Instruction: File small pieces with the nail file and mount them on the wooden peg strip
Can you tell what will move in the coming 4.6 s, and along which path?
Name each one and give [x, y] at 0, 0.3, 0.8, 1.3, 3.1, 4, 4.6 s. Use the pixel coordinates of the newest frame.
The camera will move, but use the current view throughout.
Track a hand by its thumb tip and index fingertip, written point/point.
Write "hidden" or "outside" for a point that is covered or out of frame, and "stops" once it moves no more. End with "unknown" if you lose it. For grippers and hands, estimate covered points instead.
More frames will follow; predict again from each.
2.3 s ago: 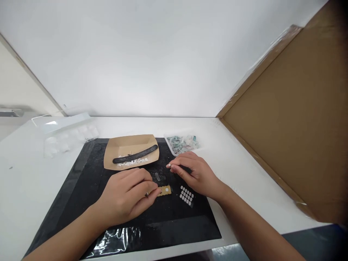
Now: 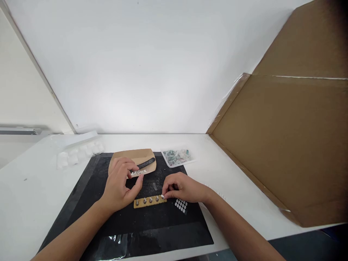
translucent artificial nail tip: [154, 186] [154, 186] [154, 186] [154, 186] [154, 186] [162, 175] [166, 168]
left hand: [139, 174]/[138, 170] [140, 176]/[139, 172] [134, 166]/[142, 158] [167, 192]/[182, 170] unknown
right hand: [163, 198]/[164, 198] [166, 198]/[166, 198] [170, 171]/[168, 178] [174, 175]/[163, 159] [156, 184]/[150, 180] [155, 190]/[161, 186] [171, 168]/[168, 168]

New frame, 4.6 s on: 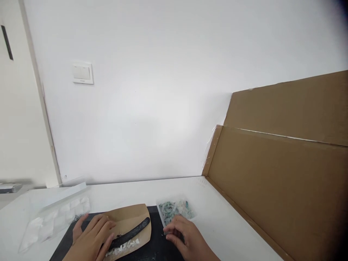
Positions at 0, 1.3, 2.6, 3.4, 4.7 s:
black curved nail file: [129, 235] [127, 236] [127, 237] [127, 234] [124, 247]
translucent artificial nail tip: [164, 233] [163, 235] [146, 226] [148, 224] [137, 234]
left hand: [112, 236]/[119, 222] [113, 233]/[115, 239] [126, 238]/[119, 243] [122, 241]/[134, 234] [128, 244]/outside
right hand: [170, 233]/[166, 233] [164, 233]/[166, 238] [148, 230]/[150, 232] [150, 228]/[149, 229] [138, 235]/[140, 243]

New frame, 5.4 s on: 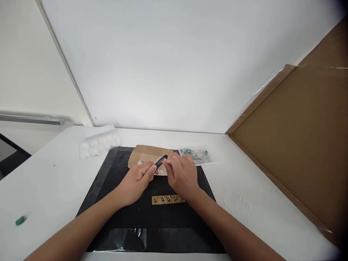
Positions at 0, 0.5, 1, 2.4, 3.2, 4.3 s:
black curved nail file: [154, 167] [155, 168] [155, 167] [156, 167] [157, 169] [139, 154]
translucent artificial nail tip: [164, 162] [162, 163] [159, 166] [163, 160] [162, 161] [177, 157]
left hand: [156, 165]/[150, 178] [158, 166]/[151, 180] [157, 166]/[150, 179] [157, 167]/[150, 181] [159, 169]/[151, 184] [142, 156]/[139, 154]
right hand: [165, 160]/[168, 168] [166, 159]/[169, 167] [164, 161]/[167, 169] [165, 159]/[169, 168] [166, 159]/[169, 168] [178, 155]/[179, 160]

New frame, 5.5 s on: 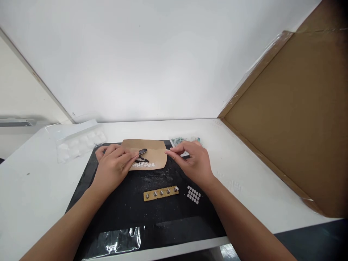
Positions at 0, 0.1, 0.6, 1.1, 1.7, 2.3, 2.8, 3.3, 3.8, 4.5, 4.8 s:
black curved nail file: [134, 154] [133, 154] [134, 153] [125, 156] stops
translucent artificial nail tip: [166, 152] [169, 149] [172, 149] [156, 171] [157, 176] [155, 177] [152, 187] [147, 195] [147, 195] stops
left hand: [136, 156]/[137, 156] [138, 157]/[139, 158] [134, 154]/[141, 155] [150, 170]/[156, 170] [155, 173]/[158, 175] [154, 173]/[154, 181] [144, 170]/[147, 183] [140, 170]/[142, 179] stops
right hand: [167, 151]/[174, 155] [170, 148]/[177, 152] [172, 150]/[179, 153] [159, 170]/[169, 172] [154, 180]/[164, 184] [154, 179]/[157, 172] [147, 200]/[152, 183] [144, 208]/[149, 191] [143, 206]/[150, 192] [145, 214]/[148, 191] [145, 215]/[147, 189]

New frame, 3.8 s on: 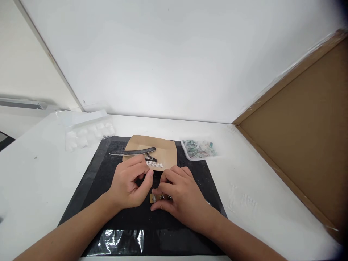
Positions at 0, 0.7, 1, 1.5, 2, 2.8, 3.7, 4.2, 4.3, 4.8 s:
left hand: [151, 171]/[149, 181] [151, 169]/[148, 180] [152, 168]/[149, 179] [150, 167]/[145, 179] [151, 166]/[144, 179] [150, 165]/[143, 177] [149, 163]/[144, 175] [140, 155]/[143, 155] [141, 155]/[142, 153] [140, 157]/[137, 149]
right hand: [149, 208]/[157, 194] [150, 216]/[156, 192] [151, 218]/[154, 191] [155, 211]/[156, 205] [156, 202]/[159, 206] [157, 198]/[162, 206] [155, 203]/[159, 204] [202, 149]/[192, 141] [212, 147]/[211, 127] [207, 146]/[203, 139]

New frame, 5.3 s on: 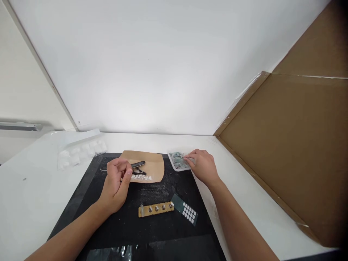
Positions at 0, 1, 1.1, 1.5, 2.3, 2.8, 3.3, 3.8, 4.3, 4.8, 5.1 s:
black curved nail file: [126, 167] [126, 167] [126, 167] [126, 167] [126, 167] [127, 167] [131, 166] [140, 173] stops
translucent artificial nail tip: hidden [188, 152] [187, 158] [187, 152] [183, 155] [176, 163] [178, 158] [154, 171] [149, 170] [152, 164] [151, 166]
left hand: [129, 170]/[128, 164] [139, 178]/[137, 179] [139, 179]/[138, 180] [139, 180]/[138, 182] [135, 173]/[135, 166] [131, 168]/[132, 166] [130, 167]/[131, 168] [143, 175]/[148, 170] [142, 175]/[147, 175] [143, 176]/[144, 185] [142, 176]/[141, 190]
right hand: [186, 158]/[185, 158] [189, 154]/[188, 155] [189, 154]/[189, 156] [189, 152]/[189, 154] [185, 156]/[183, 155] [178, 160]/[181, 161] [178, 157]/[179, 161] [154, 170]/[156, 174] [151, 168]/[154, 174] [152, 166]/[156, 175] [152, 165]/[156, 175]

